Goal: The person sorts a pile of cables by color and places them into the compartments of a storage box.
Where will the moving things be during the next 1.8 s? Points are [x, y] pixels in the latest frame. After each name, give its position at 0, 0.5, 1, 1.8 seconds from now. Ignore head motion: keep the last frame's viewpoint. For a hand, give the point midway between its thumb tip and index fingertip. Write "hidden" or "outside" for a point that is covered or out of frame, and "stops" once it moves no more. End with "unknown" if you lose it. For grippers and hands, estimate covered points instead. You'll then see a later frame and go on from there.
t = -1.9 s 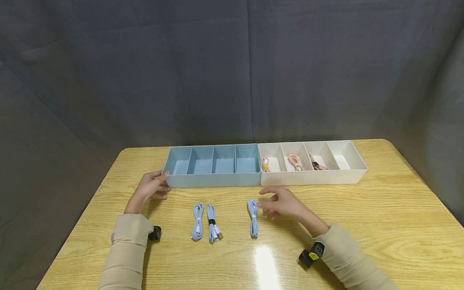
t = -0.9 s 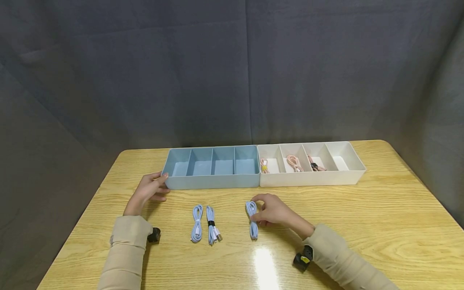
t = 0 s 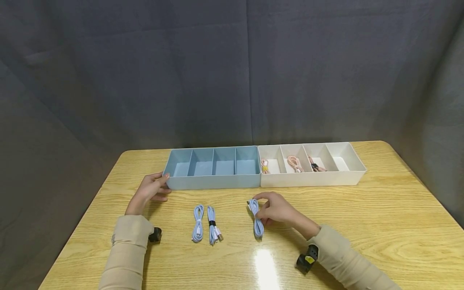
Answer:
light blue bundled cable: [257, 218] [257, 212] [256, 200] [259, 179]
right hand: [254, 204] [254, 199] [255, 188] [257, 168]

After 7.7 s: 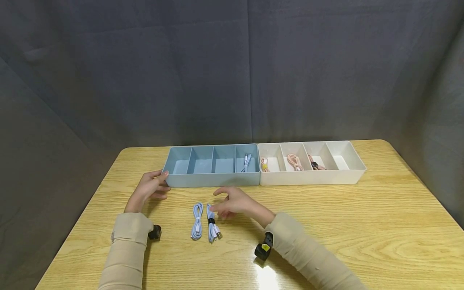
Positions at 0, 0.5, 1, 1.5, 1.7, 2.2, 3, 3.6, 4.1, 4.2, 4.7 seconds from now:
light blue cable with black strap: [212, 222] [212, 222] [212, 222] [213, 221] [213, 220] [213, 217] [216, 203] [220, 184] [223, 175] [224, 171] [229, 161]
right hand: [215, 198] [211, 203] [210, 206] [212, 208] [213, 205] [214, 202] [218, 187] [222, 172] [225, 164] [226, 161] [232, 151]

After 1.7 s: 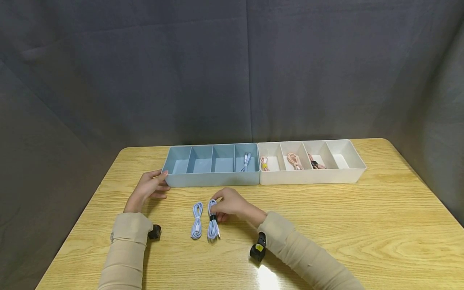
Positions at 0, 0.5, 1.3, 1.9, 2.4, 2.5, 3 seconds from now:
light blue cable with black strap: [213, 219] [213, 216] [215, 203] [220, 183] [223, 175] [223, 171] [228, 160]
right hand: [213, 204] [213, 201] [217, 187] [222, 171] [225, 163] [226, 160] [232, 151]

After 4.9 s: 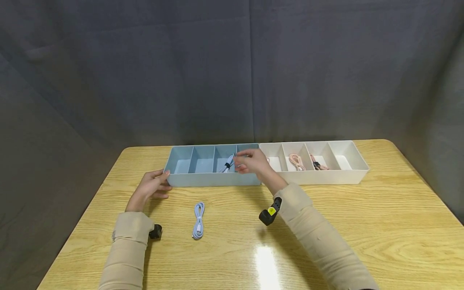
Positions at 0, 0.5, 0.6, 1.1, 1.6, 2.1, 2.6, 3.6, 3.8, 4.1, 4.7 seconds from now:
right hand: [235, 156] [233, 161] [232, 163] [230, 166] [226, 171] [219, 179] [211, 188] [202, 203] [202, 205] [203, 206] [205, 202]

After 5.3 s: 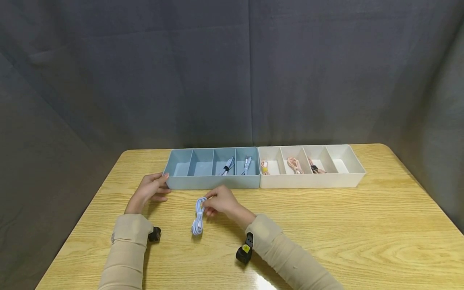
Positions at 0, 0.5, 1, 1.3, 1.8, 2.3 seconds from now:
light blue bundled cable: [199, 216] [199, 206] [198, 192] [199, 184] [204, 168] [203, 160]
right hand: [205, 200] [206, 190] [206, 177] [208, 170] [214, 157] [214, 151]

